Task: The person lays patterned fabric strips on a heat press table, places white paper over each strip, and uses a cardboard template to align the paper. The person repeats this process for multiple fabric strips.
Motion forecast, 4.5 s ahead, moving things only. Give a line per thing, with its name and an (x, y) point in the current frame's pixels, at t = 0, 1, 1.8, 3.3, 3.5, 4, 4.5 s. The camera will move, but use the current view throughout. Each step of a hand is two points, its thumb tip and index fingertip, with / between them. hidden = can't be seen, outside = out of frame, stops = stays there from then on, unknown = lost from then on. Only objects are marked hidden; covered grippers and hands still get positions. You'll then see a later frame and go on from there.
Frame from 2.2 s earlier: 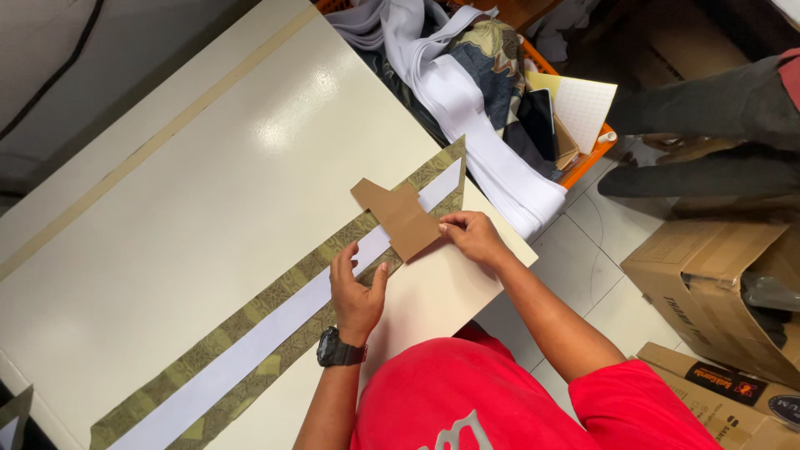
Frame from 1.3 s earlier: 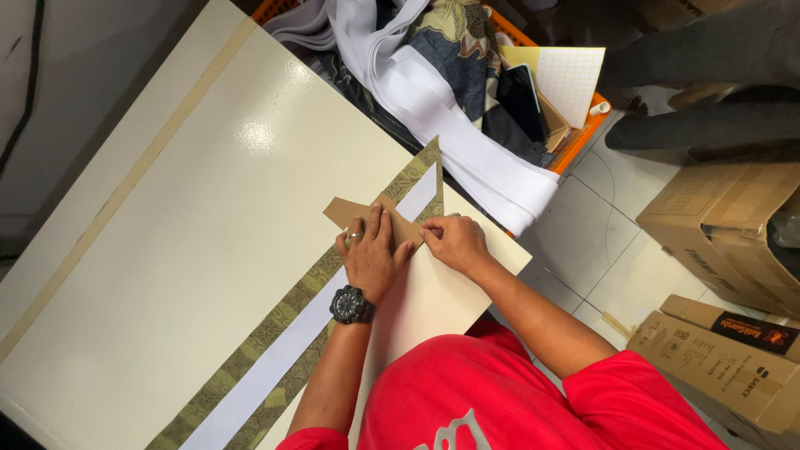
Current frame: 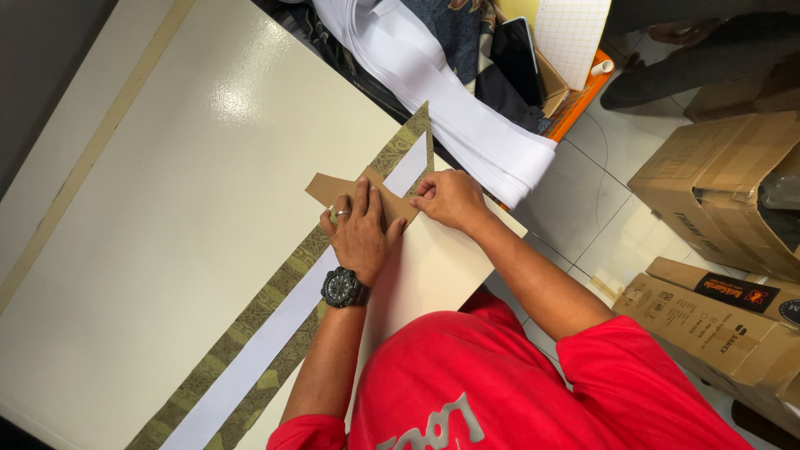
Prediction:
brown cardboard template: (362, 202) (359, 199) (337, 216) (368, 313) stops
green patterned fabric strip: (281, 283) (281, 283) (281, 283) (216, 248) (202, 252) (176, 267) (129, 305)
white paper strip: (298, 305) (298, 305) (298, 305) (237, 263) (223, 268) (198, 282) (153, 319)
left hand: (402, 223)/(371, 189) (401, 221)/(370, 187) (364, 252)/(327, 223) (166, 386)/(139, 405) (154, 386)/(129, 405) (141, 388)/(114, 410) outside
right hand: (411, 204)/(422, 198) (406, 204)/(418, 207) (385, 202)/(399, 201) (298, 213)/(292, 178) (284, 208)/(277, 174) (272, 212)/(263, 176) (287, 244)/(279, 214)

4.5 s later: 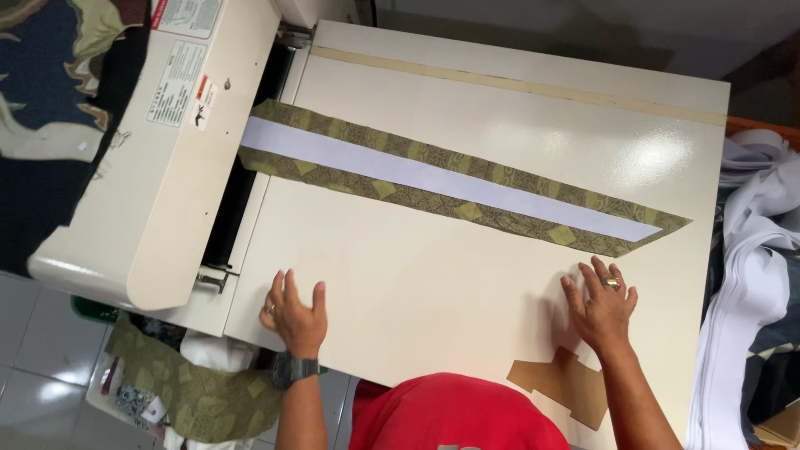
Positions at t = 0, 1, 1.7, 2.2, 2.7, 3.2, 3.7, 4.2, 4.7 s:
green patterned fabric strip: (194, 387) outside outside outside outside outside outside outside outside
left hand: (323, 285)/(291, 271) outside outside outside outside outside outside outside outside
right hand: (566, 282)/(582, 265) (443, 393)/(452, 368) outside outside outside outside outside outside outside

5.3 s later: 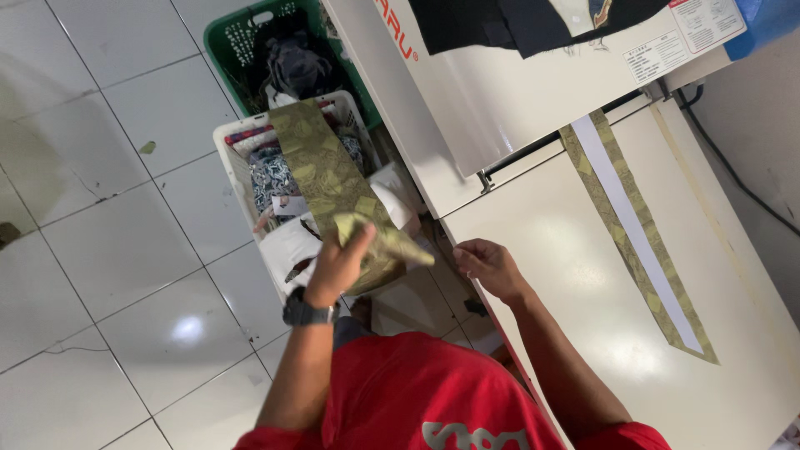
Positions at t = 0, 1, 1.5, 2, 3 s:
green patterned fabric strip: (350, 212) (672, 359) outside outside (785, 345)
left hand: (369, 226)/(376, 241) (521, 391)/(535, 391) (472, 233)/(488, 226) (509, 206)/(487, 195) (514, 179)/(492, 161)
right hand: (459, 251)/(455, 253) (596, 304)/(607, 261) outside outside outside

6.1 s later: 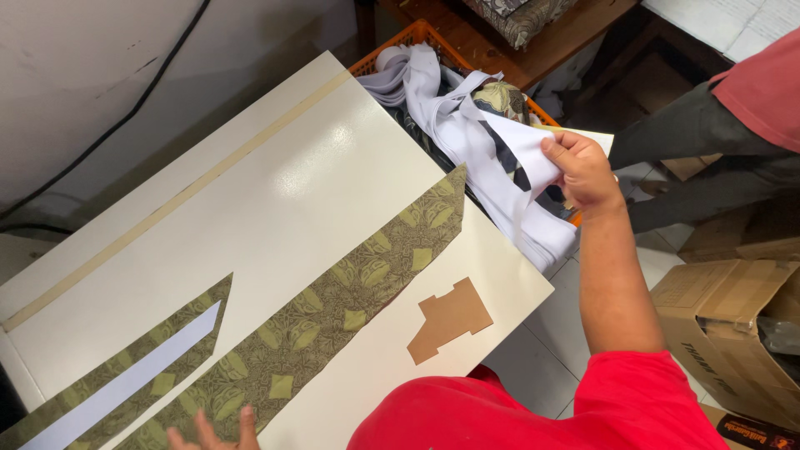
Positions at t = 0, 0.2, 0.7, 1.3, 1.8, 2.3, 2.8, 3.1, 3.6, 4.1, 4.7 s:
white paper strip: (525, 150) (497, 180) (400, 286) (380, 298) (323, 334) (326, 335) (328, 335) (328, 339) (338, 315) (308, 339) (321, 330)
right hand: (543, 143)/(535, 144) (516, 187)/(499, 165) (402, 275)/(412, 212) (496, 184)/(499, 153) (420, 224)/(420, 220) (430, 227)/(431, 225) (433, 230)/(435, 228) (433, 232)/(435, 230) (424, 231)/(426, 229) stops

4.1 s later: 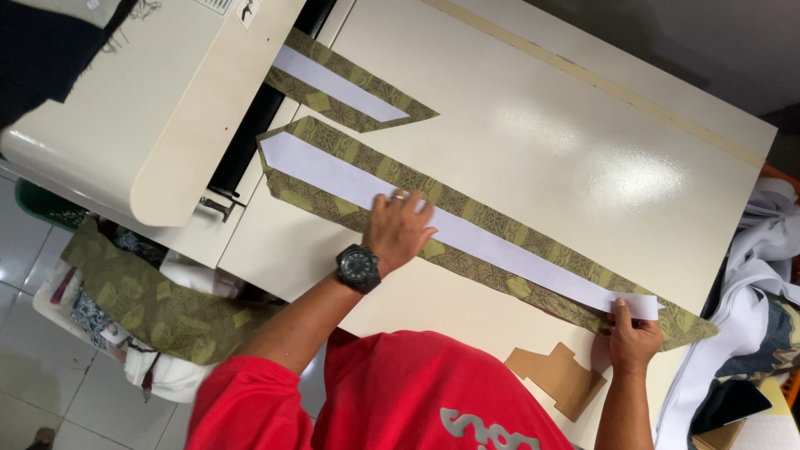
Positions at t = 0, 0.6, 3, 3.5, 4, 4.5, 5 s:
brown cardboard template: (559, 378) (559, 378) (559, 378) (559, 378) (559, 378) (553, 356) (555, 339)
green patterned fabric strip: (478, 214) (478, 214) (498, 214) (493, 215) (473, 211) (469, 219) (469, 219)
left hand: (428, 229)/(417, 206) (345, 192)/(306, 171) unknown
right hand: (621, 301)/(621, 302) (622, 304)/(621, 306) (701, 332)/(708, 324) (677, 322)/(713, 342) (675, 324)/(708, 344) (551, 376)/(594, 342) (569, 354)/(570, 339)

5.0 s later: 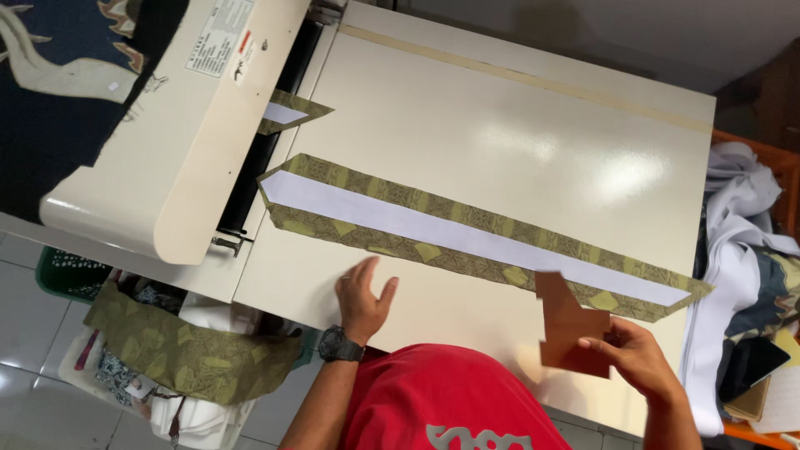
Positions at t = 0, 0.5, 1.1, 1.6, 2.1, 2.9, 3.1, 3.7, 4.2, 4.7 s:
brown cardboard template: (571, 329) (363, 258) (334, 230) (332, 228) (330, 225) (325, 223) (322, 223) (319, 214) stops
left hand: (395, 279)/(376, 257) (337, 278)/(340, 269) (297, 243)/(290, 234) (303, 245)/(293, 236) (303, 243)/(292, 238) (303, 243)/(293, 236) (302, 244)/(292, 236) (288, 235)/(288, 232) (297, 237)/(290, 233) (301, 241)/(292, 235)
right hand: (587, 342)/(585, 327) (379, 258)/(384, 241) (344, 224)/(352, 216) (343, 225)/(357, 215) (344, 222)/(355, 211) (340, 198)/(327, 186) (336, 197)/(325, 186) (363, 239)/(370, 222) (328, 261)/(334, 215) (327, 258)/(332, 214)

